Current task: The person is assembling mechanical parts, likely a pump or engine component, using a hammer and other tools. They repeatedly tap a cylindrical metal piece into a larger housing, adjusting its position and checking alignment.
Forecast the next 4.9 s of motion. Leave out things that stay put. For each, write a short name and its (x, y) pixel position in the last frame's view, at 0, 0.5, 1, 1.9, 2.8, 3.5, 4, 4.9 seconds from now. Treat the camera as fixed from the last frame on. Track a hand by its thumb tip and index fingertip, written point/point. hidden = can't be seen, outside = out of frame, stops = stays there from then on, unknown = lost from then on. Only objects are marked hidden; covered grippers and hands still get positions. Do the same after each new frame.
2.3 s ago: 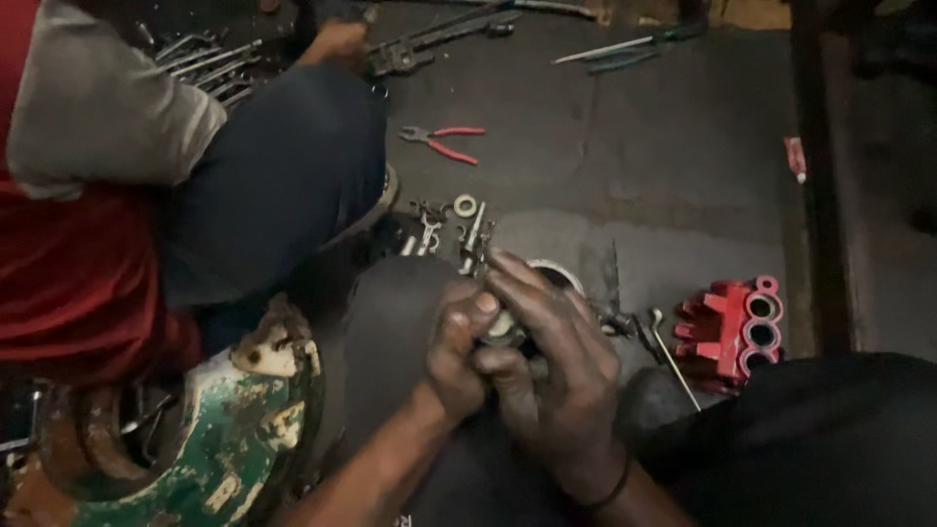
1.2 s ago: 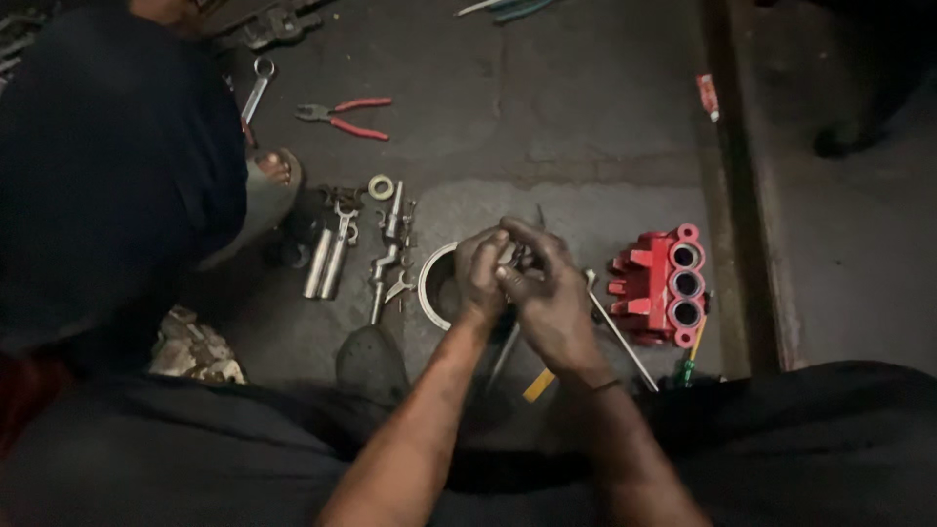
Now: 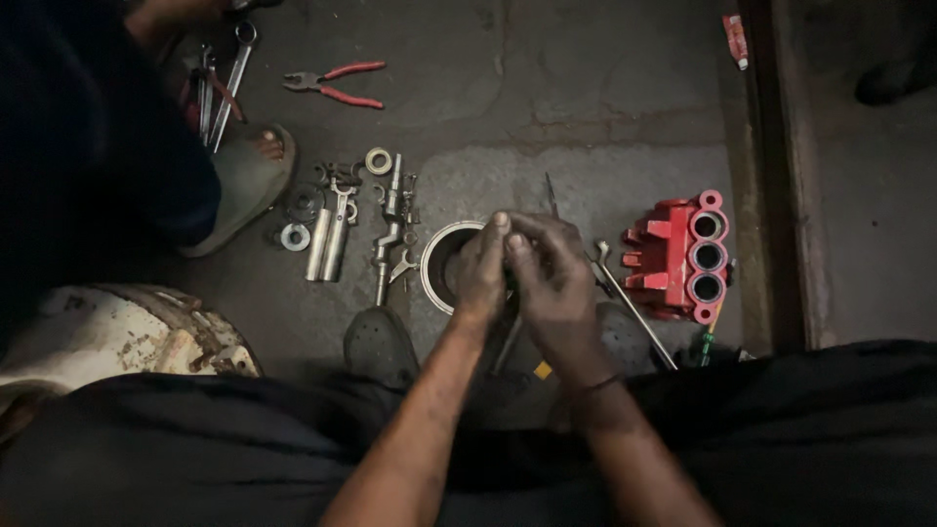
steel claw hammer: (509, 341) (509, 341) (509, 341) (605, 233) (549, 224) (587, 299) (607, 302) (590, 301)
steel cylindrical plunger: hidden hidden (482, 235) (501, 225) (515, 239) (527, 235) (527, 238) (539, 243)
left hand: (494, 217)/(525, 223) (502, 220)/(524, 237) (465, 202)/(496, 226) (509, 201)/(516, 211) (498, 199)/(518, 223) (517, 199)/(535, 223) (515, 207)/(530, 231) (524, 207)/(553, 226)
right hand: (513, 245)/(510, 221) (520, 238)/(511, 218) (536, 293)/(545, 286) (565, 223)/(566, 242) (524, 243)/(533, 228) (586, 318)/(584, 320) (602, 327)/(598, 317) (583, 312)/(570, 311)

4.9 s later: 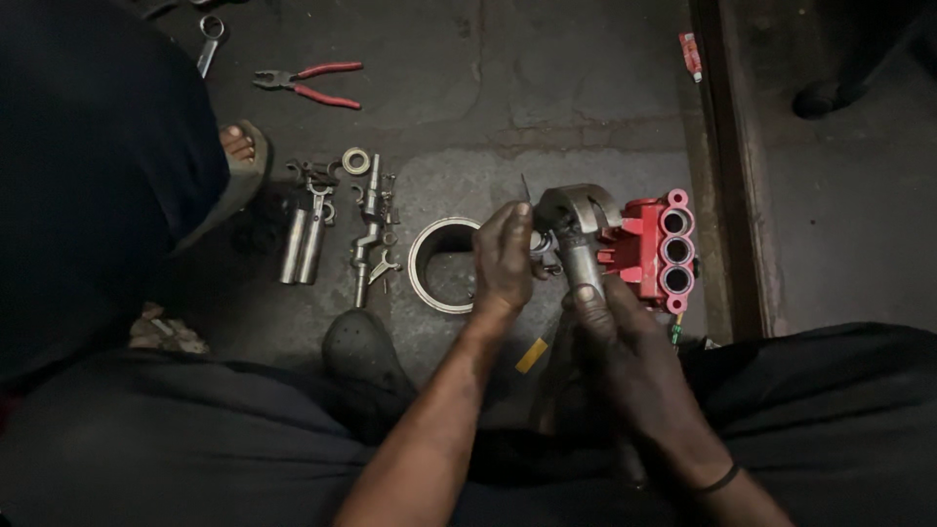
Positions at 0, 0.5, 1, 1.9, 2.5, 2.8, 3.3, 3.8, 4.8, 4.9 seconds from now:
steel claw hammer: (589, 290) (586, 282) (583, 277) (612, 244) (567, 234) (566, 239) (551, 250) (589, 243) (588, 299) (578, 306)
steel cylindrical plunger: (534, 239) (534, 224) (531, 223) (518, 223) (522, 225) (528, 224) (515, 231) (512, 236) (522, 231) (526, 230)
left hand: (521, 203)/(546, 222) (529, 214)/(531, 211) (537, 217)/(535, 212) (521, 222)/(523, 216) (496, 205)/(525, 223) (518, 212)/(528, 220) (501, 205)/(520, 228) (503, 208)/(512, 238) (514, 206)/(525, 238) (514, 205)/(521, 236)
right hand: (583, 300)/(568, 301) (587, 279)/(564, 293) (580, 278)/(553, 291) (572, 253)/(589, 259) (533, 223)/(538, 231) (532, 221)/(529, 233) (524, 223)/(517, 250) (584, 250)/(571, 264) (576, 315)/(589, 309) (562, 327)/(565, 329)

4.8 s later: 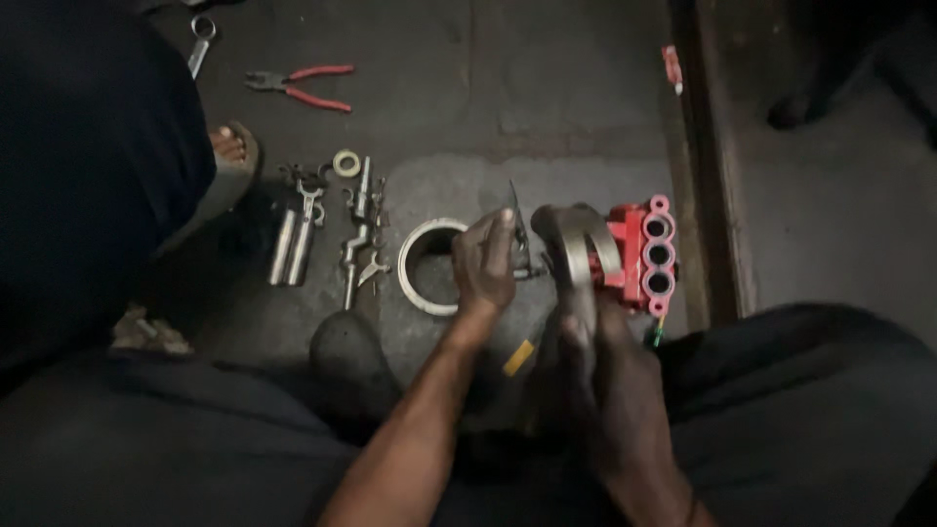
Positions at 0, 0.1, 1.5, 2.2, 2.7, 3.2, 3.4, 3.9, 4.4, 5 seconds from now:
steel claw hammer: (578, 307) (569, 314) (579, 297) (599, 302) (599, 282) (591, 299) (620, 272) (620, 290) (583, 288) (616, 258)
steel cylindrical plunger: (514, 242) (518, 241) (518, 240) (525, 239) (522, 241) (529, 244) (530, 247) (521, 247) (527, 257) (515, 248)
right hand: (567, 323)/(579, 317) (553, 334)/(555, 337) (574, 309)/(576, 320) (565, 321)/(592, 309) (595, 314)/(619, 312) (588, 306)/(608, 292) (625, 313)/(643, 288) (597, 310)/(600, 277) (585, 291)/(591, 284) (590, 272)/(606, 263)

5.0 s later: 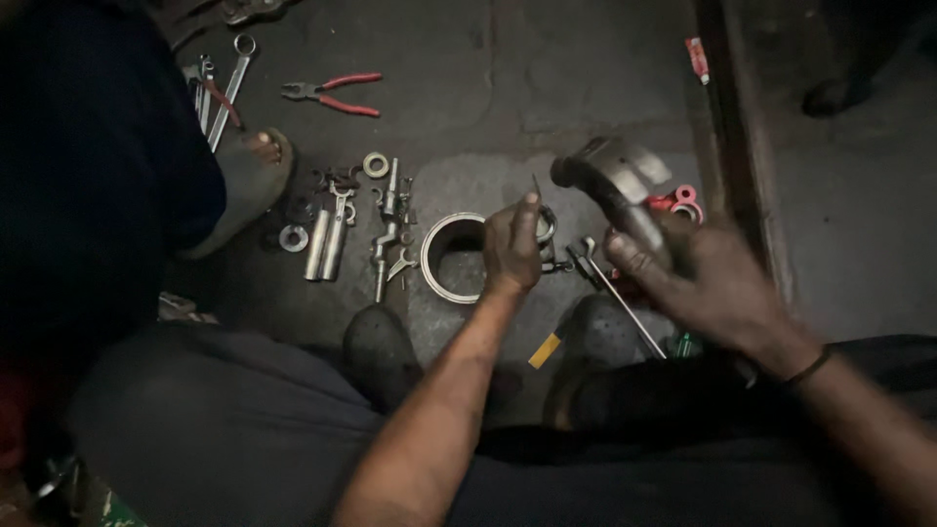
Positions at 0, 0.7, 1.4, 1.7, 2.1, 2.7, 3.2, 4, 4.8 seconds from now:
steel claw hammer: (644, 231) (659, 227) (660, 221) (655, 226) (646, 233) (634, 241) (630, 241) (605, 206) (658, 208)
steel cylindrical plunger: (540, 227) (537, 230) (537, 218) (533, 225) (528, 216) (519, 222) (526, 222) (529, 226) (502, 205)
left hand: (529, 198)/(532, 228) (531, 198)/(531, 230) (525, 185)/(538, 207) (521, 184)/(525, 217) (516, 181)/(521, 217) (497, 186)/(526, 212) (507, 179)/(528, 222) (521, 195)/(522, 203) (500, 169)/(512, 207)
right hand: (617, 244)/(634, 238) (632, 242)/(669, 223) (606, 234)/(641, 231) (609, 234)/(639, 228) (595, 243)/(632, 247) (591, 248)/(631, 251) (592, 253)/(633, 253) (606, 242)/(639, 223) (631, 230)/(658, 232)

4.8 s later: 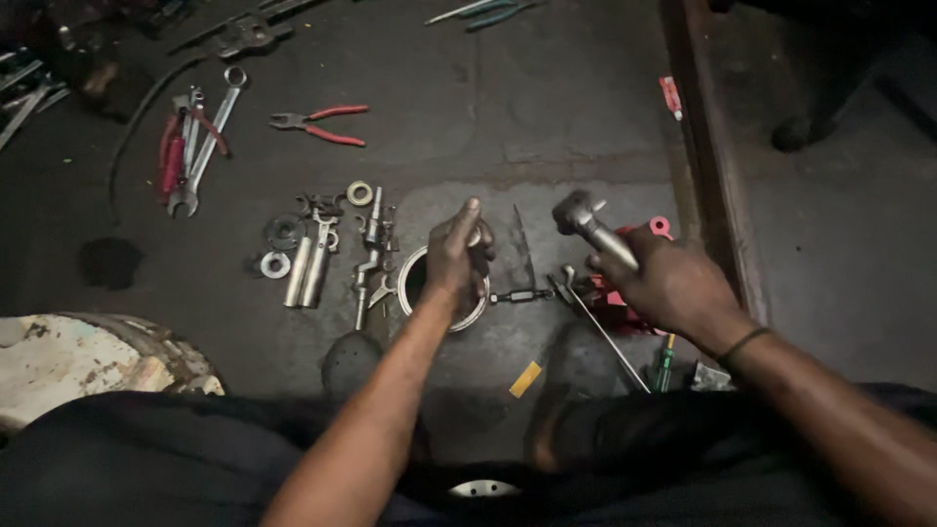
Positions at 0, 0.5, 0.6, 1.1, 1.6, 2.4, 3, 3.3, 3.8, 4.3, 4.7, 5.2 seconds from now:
steel claw hammer: (615, 249) (554, 363) (552, 363) (545, 372) stops
steel cylindrical plunger: (474, 239) (476, 227) (475, 222) (482, 246) (448, 246) (306, 232) (427, 263) (441, 279) (424, 272) (441, 275) (434, 263) (400, 250)
black rubber seal ring: hidden (583, 272) (583, 272) (583, 272) hidden hidden (473, 242) (472, 274) (479, 269) (495, 264) (494, 257) (450, 236)
left hand: (471, 204)/(484, 241) (510, 213)/(499, 230) (504, 214)/(496, 230) (516, 236)/(502, 248) (450, 195)/(460, 229) (274, 170)/(309, 209) (466, 264)/(445, 274) (477, 293)/(462, 279) (475, 279)/(468, 275) (487, 288)/(474, 273) (481, 271)/(469, 262) (449, 245)/(439, 241)
right hand: (599, 263)/(627, 264) (560, 369)/(554, 356) (551, 373)/(548, 361) (561, 311)/(564, 298) (569, 301)/(585, 286) (570, 299)/(578, 283) (478, 232)/(479, 228) (502, 279)/(480, 258) (493, 286)/(488, 275) (500, 270)/(494, 275) (508, 267)/(506, 266) (523, 299)/(541, 201)

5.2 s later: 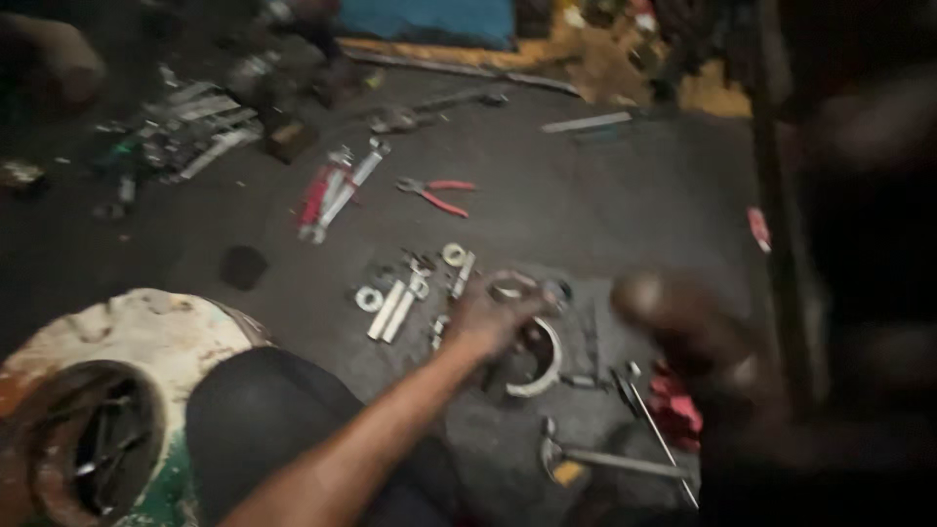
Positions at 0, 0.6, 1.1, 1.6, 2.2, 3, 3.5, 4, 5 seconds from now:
steel cylindrical plunger: (508, 296) (513, 299) (486, 274) (503, 275) (511, 285) (516, 321) (550, 343) (556, 346) (555, 357)
black rubber seal ring: (555, 294) (563, 293) (537, 266) (551, 271) (552, 288) (589, 315) (596, 308) (602, 316) (576, 349)
left hand: (552, 302)/(541, 297) (559, 299)/(549, 299) (537, 272)/(524, 270) (549, 268)/(536, 267) (556, 284)/(541, 284) (548, 288)/(533, 288) (572, 314)/(565, 292) (573, 333)/(577, 312) (567, 381)/(551, 353)
right hand: (627, 353)/(655, 279) (621, 314)/(651, 273) (611, 323)/(642, 275) (607, 279)/(656, 216) (589, 311)/(609, 266) (613, 308)/(600, 309) (616, 311)/(598, 311) (611, 325)/(598, 298) (582, 371)/(575, 324)

